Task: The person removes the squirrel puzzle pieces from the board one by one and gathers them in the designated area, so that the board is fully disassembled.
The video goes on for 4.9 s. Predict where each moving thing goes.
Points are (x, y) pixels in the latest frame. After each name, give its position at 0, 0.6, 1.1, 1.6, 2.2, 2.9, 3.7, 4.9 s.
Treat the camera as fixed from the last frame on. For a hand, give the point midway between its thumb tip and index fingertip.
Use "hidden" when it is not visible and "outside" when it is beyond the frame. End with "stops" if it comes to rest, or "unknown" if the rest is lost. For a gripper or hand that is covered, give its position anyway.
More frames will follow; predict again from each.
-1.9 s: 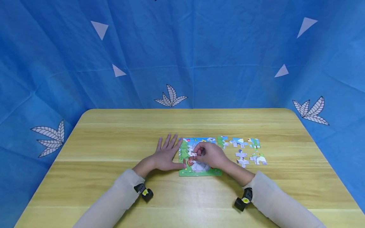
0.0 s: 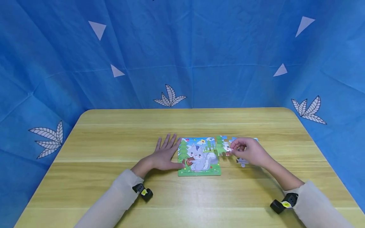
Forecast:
puzzle piece with green tree and squirrel cheek: (224, 148) (228, 157) stops
corner puzzle piece with tail base and red flower: (213, 167) (213, 167) (213, 167) (213, 167) (213, 167) (213, 168) (212, 166) (260, 172)
left hand: (184, 150) (184, 150) (184, 150) (186, 145) (200, 150) stops
right hand: (231, 151) (236, 157) (235, 157) (222, 155) (209, 158) (209, 159) (211, 156) (259, 162)

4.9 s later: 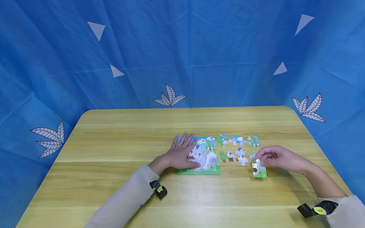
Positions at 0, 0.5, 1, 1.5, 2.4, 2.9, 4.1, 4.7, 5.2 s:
corner puzzle piece with tail base and red flower: (259, 170) (264, 175) stops
edge puzzle piece with gray squirrel body: (200, 169) (200, 169) (200, 169) (200, 169) (200, 169) (200, 169) (198, 166) (200, 164) (217, 166)
left hand: (200, 149) (200, 149) (200, 149) (199, 149) (191, 148) (189, 149) unknown
right hand: (258, 160) (263, 166) (262, 164) (243, 157) (207, 161) (207, 165) (207, 164) (209, 161) (225, 166)

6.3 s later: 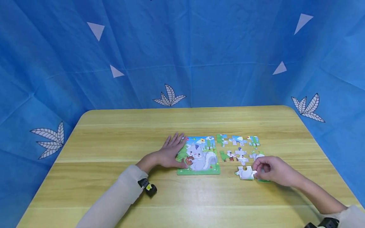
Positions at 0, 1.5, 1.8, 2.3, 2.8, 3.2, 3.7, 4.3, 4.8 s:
corner puzzle piece with tree trunk and grass: (184, 170) (184, 170) (184, 170) (184, 170) (184, 170) (185, 166) (186, 165) (202, 160) (224, 166)
right hand: (254, 174) (204, 156) (195, 153) (190, 158) (190, 161) (191, 161) (192, 161) (208, 156) (229, 162)

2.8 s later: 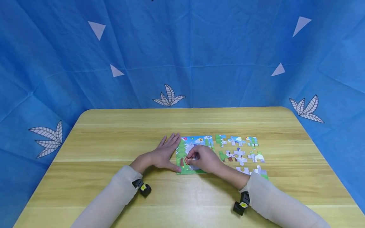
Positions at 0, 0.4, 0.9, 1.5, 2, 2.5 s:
corner puzzle piece with tree trunk and grass: (185, 166) (185, 166) (186, 164) (202, 159) (223, 165) (228, 171)
right hand: (189, 161) (190, 161) (191, 161) (207, 156) (228, 162) (235, 168)

